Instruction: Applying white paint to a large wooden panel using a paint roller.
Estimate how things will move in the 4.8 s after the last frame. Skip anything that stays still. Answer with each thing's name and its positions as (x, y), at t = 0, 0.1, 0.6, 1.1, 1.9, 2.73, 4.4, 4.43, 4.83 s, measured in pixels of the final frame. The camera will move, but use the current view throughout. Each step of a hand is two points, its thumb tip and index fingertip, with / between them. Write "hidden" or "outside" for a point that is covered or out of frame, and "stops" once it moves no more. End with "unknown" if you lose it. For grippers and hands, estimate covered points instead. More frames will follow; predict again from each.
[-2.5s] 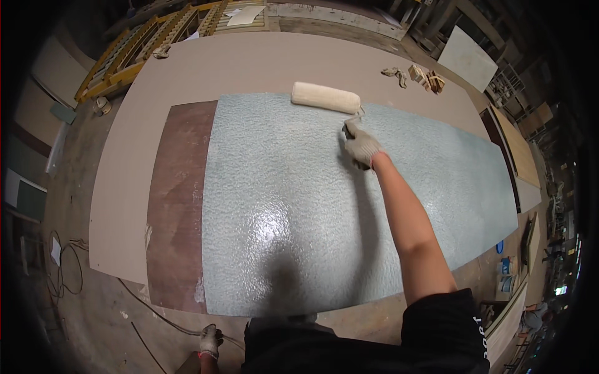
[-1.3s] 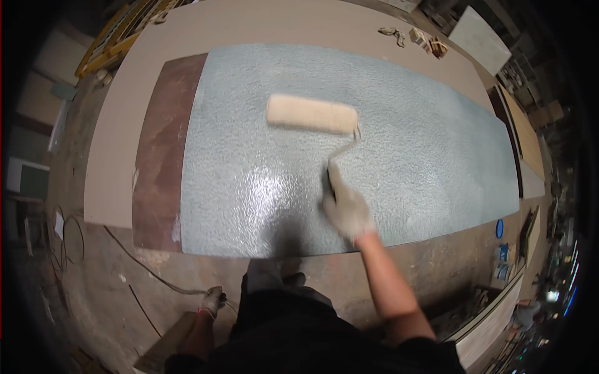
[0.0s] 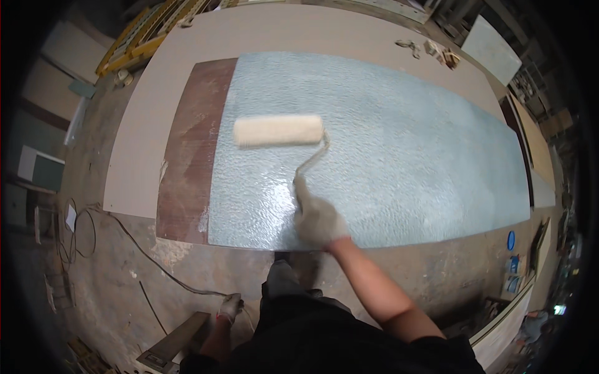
large paint roller with black handle: (280, 131) (284, 168) (416, 222) (485, 206) (481, 114) (492, 162) (490, 113) (492, 118) (498, 195)
left hand: (239, 293)/(240, 295) (246, 288)/(246, 290) (283, 295)/(280, 298) (364, 255)/(359, 259) (382, 298)/(384, 302) (393, 283)/(392, 285) (380, 265)/(377, 269) (380, 267)/(377, 270) (401, 264)/(397, 267)
right hand: (304, 208)/(304, 175) (316, 246)/(314, 211) (410, 294)/(418, 261) (479, 261)/(483, 243) (486, 145)/(482, 135) (504, 204)/(503, 193) (500, 143)/(497, 136) (501, 149)/(498, 141) (509, 237)/(508, 224)

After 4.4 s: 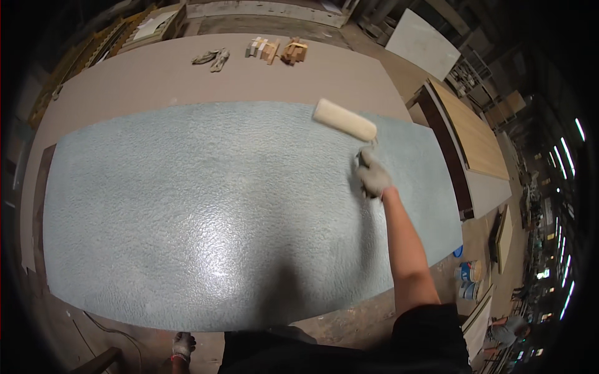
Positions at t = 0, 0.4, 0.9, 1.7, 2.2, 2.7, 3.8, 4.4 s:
large paint roller with black handle: (345, 121) (353, 252) (321, 187) (417, 229) (423, 203) (414, 126) (394, 123) (398, 147)
left hand: (188, 327)/(188, 330) (210, 329)/(211, 330) (229, 365)/(231, 366) (262, 339)/(260, 338) (287, 327)/(285, 329) (297, 311)/(295, 316) (310, 326)/(308, 327) (306, 322)/(307, 325)
right hand: (367, 171)/(366, 156) (381, 316)/(383, 294) (362, 236)/(357, 210) (429, 282)/(431, 260) (432, 249)/(434, 233) (419, 159)/(414, 145) (408, 161)/(398, 149) (416, 194)/(414, 177)

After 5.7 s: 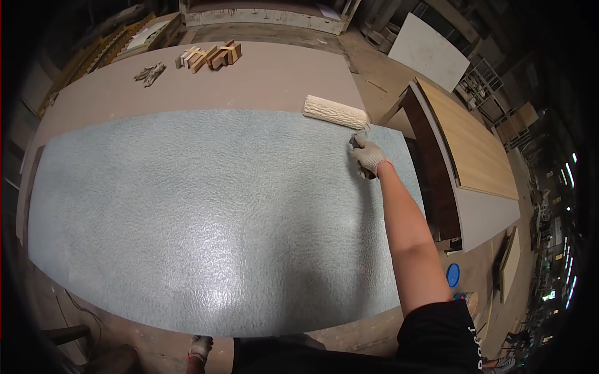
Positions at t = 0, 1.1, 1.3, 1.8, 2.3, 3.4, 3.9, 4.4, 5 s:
large paint roller with black handle: (336, 112) (337, 123) (347, 180) (360, 268) (356, 155) (384, 306) (508, 305) (453, 352) (466, 326)
left hand: (207, 331)/(206, 333) (199, 350)/(204, 353) (209, 353)/(213, 355) (229, 362)/(229, 362) (223, 366)/(229, 371) (255, 370)/(256, 370) (246, 360)/(246, 359) (239, 346)/(237, 350) (384, 295)/(378, 296)
right hand: (352, 153)/(352, 139) (361, 174)/(360, 158) (376, 243)/(377, 221) (376, 329)/(379, 310) (370, 206)/(366, 190) (400, 361)/(402, 340) (449, 356)/(466, 347) outside (442, 344)/(441, 345)

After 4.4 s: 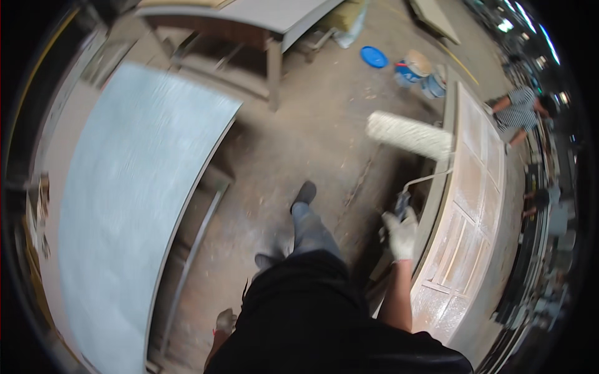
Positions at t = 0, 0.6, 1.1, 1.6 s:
large paint roller with black handle: (412, 137) (419, 88) (431, 61) (436, 66)
left hand: (227, 306)/(231, 310) (268, 149)/(268, 155) (311, 74)/(309, 81) (342, 32)/(335, 35)
right hand: (384, 212)/(389, 205) (404, 131)/(406, 133) (419, 80)/(424, 82) (420, 69)/(424, 72)

